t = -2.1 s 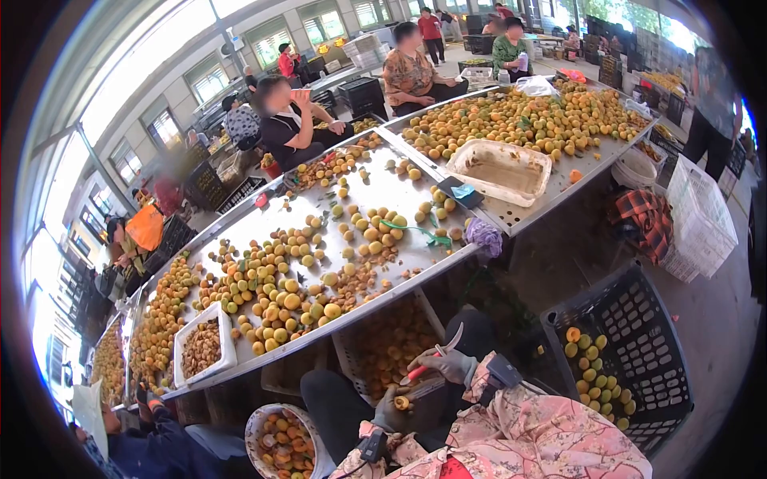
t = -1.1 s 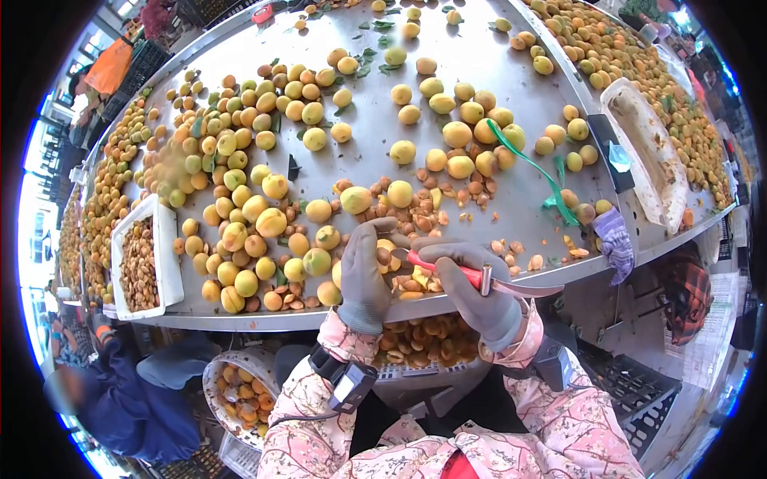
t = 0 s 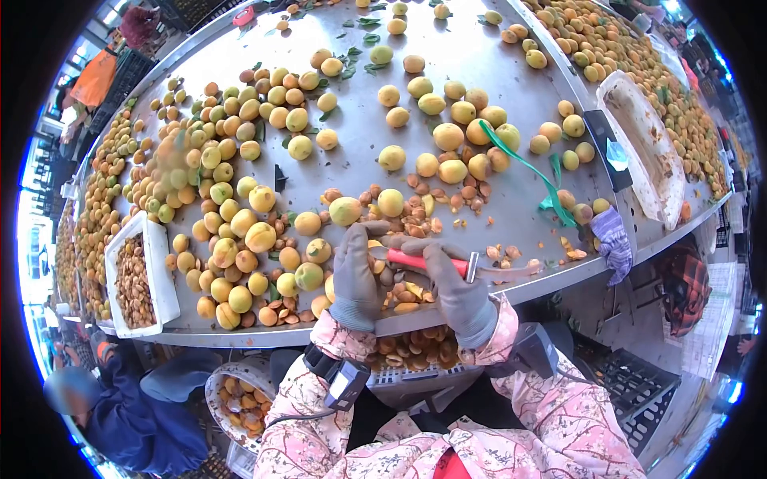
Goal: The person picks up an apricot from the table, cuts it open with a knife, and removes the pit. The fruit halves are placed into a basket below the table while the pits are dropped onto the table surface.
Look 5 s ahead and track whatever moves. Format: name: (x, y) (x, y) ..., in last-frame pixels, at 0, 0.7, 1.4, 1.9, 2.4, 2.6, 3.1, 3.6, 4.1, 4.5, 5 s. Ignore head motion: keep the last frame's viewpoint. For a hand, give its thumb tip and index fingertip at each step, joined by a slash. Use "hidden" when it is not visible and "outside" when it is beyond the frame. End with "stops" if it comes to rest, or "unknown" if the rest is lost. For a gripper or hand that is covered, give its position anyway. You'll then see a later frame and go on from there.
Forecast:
red-handled curved knife: (461, 267) (492, 233) (490, 233) (488, 233) (417, 195) (327, 100) (277, 123) (370, 161) (445, 240) (456, 242) (445, 239)
cut apricot half: (375, 255) (372, 245) (382, 260) (429, 371) hidden hidden hidden hidden hidden hidden hidden
orange apricot: hidden hidden hidden hidden hidden hidden hidden (344, 180) (408, 254) (424, 258) (420, 258)
left hand: (353, 225)/(382, 227) (393, 259)/(376, 211) (405, 255)/(396, 239) (456, 384)/(464, 353) (382, 254)/(400, 245) (352, 243)/(373, 237) (360, 254)/(374, 243) (373, 247)/(371, 230) (427, 277)/(408, 228) (427, 277)/(423, 235) (412, 264)/(422, 243)
right hand: (423, 257)/(404, 251) (465, 212)/(439, 215) (467, 213)/(443, 212) (466, 210)/(443, 210) (378, 156)/(380, 167) (312, 123)/(334, 124) (279, 127)/(284, 116) (346, 177)/(355, 171) (424, 248)/(420, 262) (431, 263)/(426, 243) (419, 271)/(424, 241)

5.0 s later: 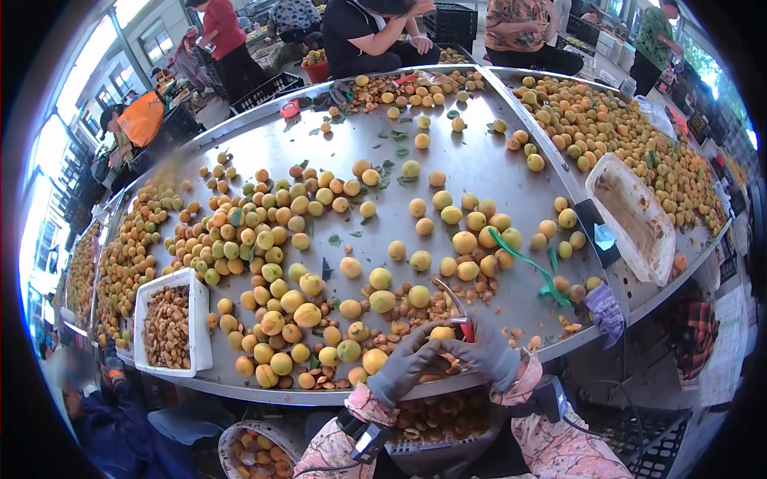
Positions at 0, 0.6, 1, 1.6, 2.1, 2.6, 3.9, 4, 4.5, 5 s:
red-handled curved knife: (461, 321) (468, 319) (459, 339) (450, 328) (445, 322) (440, 327) (450, 314) (445, 318) (436, 326) (434, 331)
orange apricot: (442, 335) (408, 313) (403, 321) (433, 346) (426, 334) (419, 335) (416, 332) (417, 335) stops
left hand: (437, 339)/(444, 325) (406, 321)/(405, 297) (403, 333)/(406, 298) (439, 346)/(444, 328) (421, 328)/(431, 324) (410, 323)/(426, 327) (398, 313)/(422, 321) (403, 317)/(426, 325) (404, 328)/(418, 331) (399, 319)/(424, 332)
right hand: (442, 344)/(446, 323) (466, 329)/(460, 301) (458, 345)/(452, 337) (452, 333)/(442, 315) (446, 327)/(440, 304) (439, 331)/(440, 299) (460, 319)/(450, 294) (456, 324)/(446, 299) (441, 337)/(438, 308) (442, 336)/(430, 311)

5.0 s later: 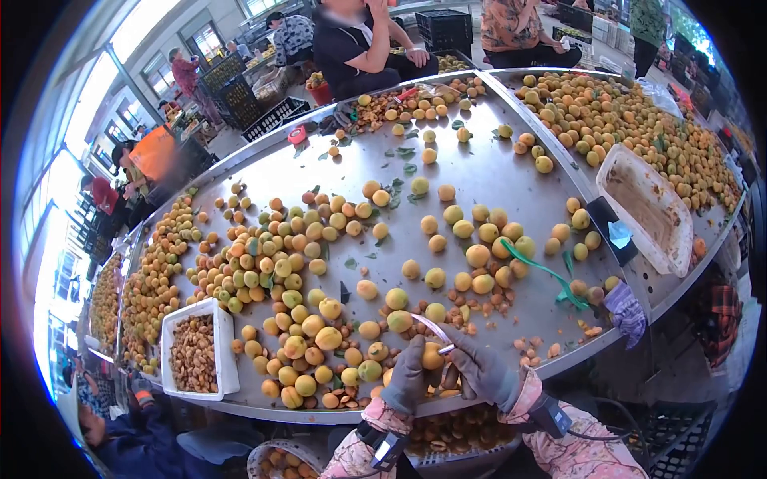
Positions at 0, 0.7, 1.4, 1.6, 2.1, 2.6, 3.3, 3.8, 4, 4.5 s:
red-handled curved knife: (447, 348) (451, 350) (465, 329) (464, 337) (455, 355) (454, 361) (444, 357) stops
orange apricot: (431, 356) (433, 349) (437, 343) (426, 338) (416, 333) stops
left hand: (414, 338)/(440, 349) (437, 344)/(436, 342) (414, 327)/(442, 328) (404, 328)/(432, 321) (394, 326)/(421, 314) (397, 322)/(422, 314) (407, 334)/(419, 314) (405, 330)/(420, 316) (404, 332)/(418, 315) (405, 331)/(420, 323)
right hand: (455, 354)/(443, 330) (453, 348)/(444, 332) (480, 331)/(464, 337) (479, 336)/(461, 318) (466, 362)/(452, 335) (463, 367)/(453, 345) (448, 366)/(441, 338) (444, 367)/(441, 346) (442, 363)/(437, 335) (444, 363)/(439, 337)

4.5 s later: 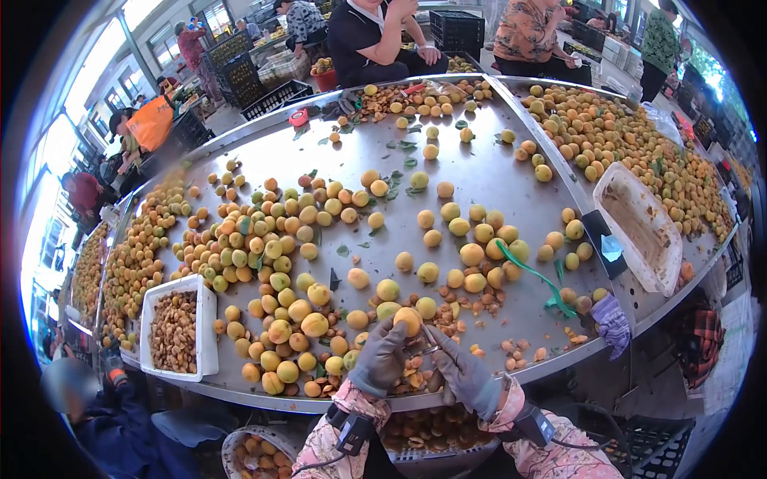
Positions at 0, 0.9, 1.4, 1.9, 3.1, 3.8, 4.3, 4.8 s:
red-handled curved knife: (434, 348) (432, 347) (429, 341) (430, 343) (445, 352) (452, 352) (455, 352) (437, 414)
orange apricot: (407, 322) (414, 320) (411, 314) (412, 316) (431, 337) (438, 339) (424, 343) (394, 334)
orange apricot half: hidden hidden hidden hidden hidden hidden (462, 332) (436, 422)
left hand: (398, 322)/(413, 316) (401, 320)/(420, 313) (398, 314)/(422, 306) (405, 315)/(420, 302) (428, 350)/(429, 308) (431, 349)/(435, 318) (420, 348)/(431, 321) (395, 325)/(401, 314)
right hand: (436, 357)/(432, 331) (436, 354)/(435, 328) (431, 353)/(429, 331) (433, 351)/(432, 325) (437, 366)/(439, 320) (444, 359)/(446, 322) (462, 351)/(444, 340) (454, 430)/(418, 404)

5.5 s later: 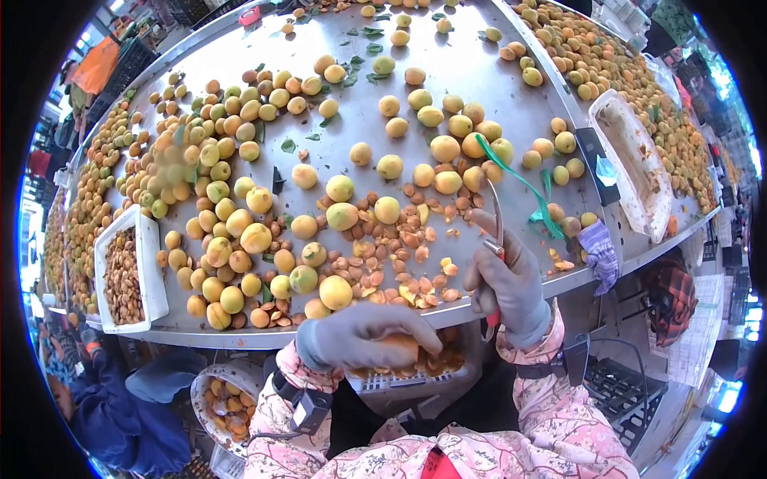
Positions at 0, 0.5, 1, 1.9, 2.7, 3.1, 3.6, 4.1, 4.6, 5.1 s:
red-handled curved knife: (496, 249) (478, 237) (441, 137) (448, 268) (430, 288) (414, 279) (409, 276) (413, 278) (424, 263) (418, 269)
yellow apricot: (445, 148) (445, 148) (426, 180) (390, 241) (379, 253) (381, 238) (375, 247) (376, 243) (386, 243) (391, 241)
left hand: (409, 346)/(426, 328) (401, 269)/(412, 255) (404, 264)/(413, 253) (379, 258)/(388, 216) (365, 270)/(383, 227) (366, 245)/(386, 224) (362, 256)/(379, 222) (370, 244)/(387, 219) (385, 243)/(396, 228) (393, 247)/(395, 239)
right hand: (482, 255)/(472, 221) (462, 238)/(463, 205) (444, 149)/(447, 131) (446, 275)/(431, 222) (432, 299)/(408, 259) (416, 285)/(406, 240) (411, 289)/(404, 243) (410, 285)/(410, 238) (418, 270)/(418, 222) (397, 270)/(404, 220)

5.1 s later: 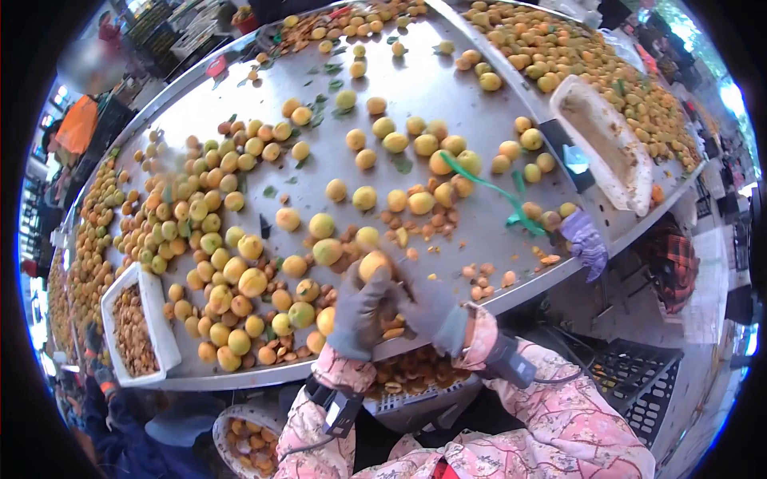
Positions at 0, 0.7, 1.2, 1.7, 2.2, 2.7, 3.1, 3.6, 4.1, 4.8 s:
red-handled curved knife: (401, 290) hidden hidden (420, 291) (389, 285) (390, 284) (391, 283) (420, 307) (426, 322) (425, 321)
yellow apricot: (375, 267) hidden hidden (405, 280) (376, 271) (370, 266) (390, 278) (396, 292) stops
left hand: (373, 273)/(376, 265) (394, 275)/(395, 267) (391, 281)/(394, 274) (403, 286)/(399, 267) (367, 268)/(375, 260) (354, 261)/(374, 257) (380, 273)/(389, 270) (401, 290)/(396, 274) (398, 283)/(400, 275) (396, 280)/(402, 274)
right hand: (382, 294)/(381, 246) (407, 306)/(393, 250) (408, 311)/(388, 251) (416, 309)/(397, 264) (401, 308)/(392, 252) (401, 306)/(387, 248) (401, 300)/(394, 241) (407, 324)/(387, 275) (404, 318)/(385, 276) (409, 316)/(390, 276)

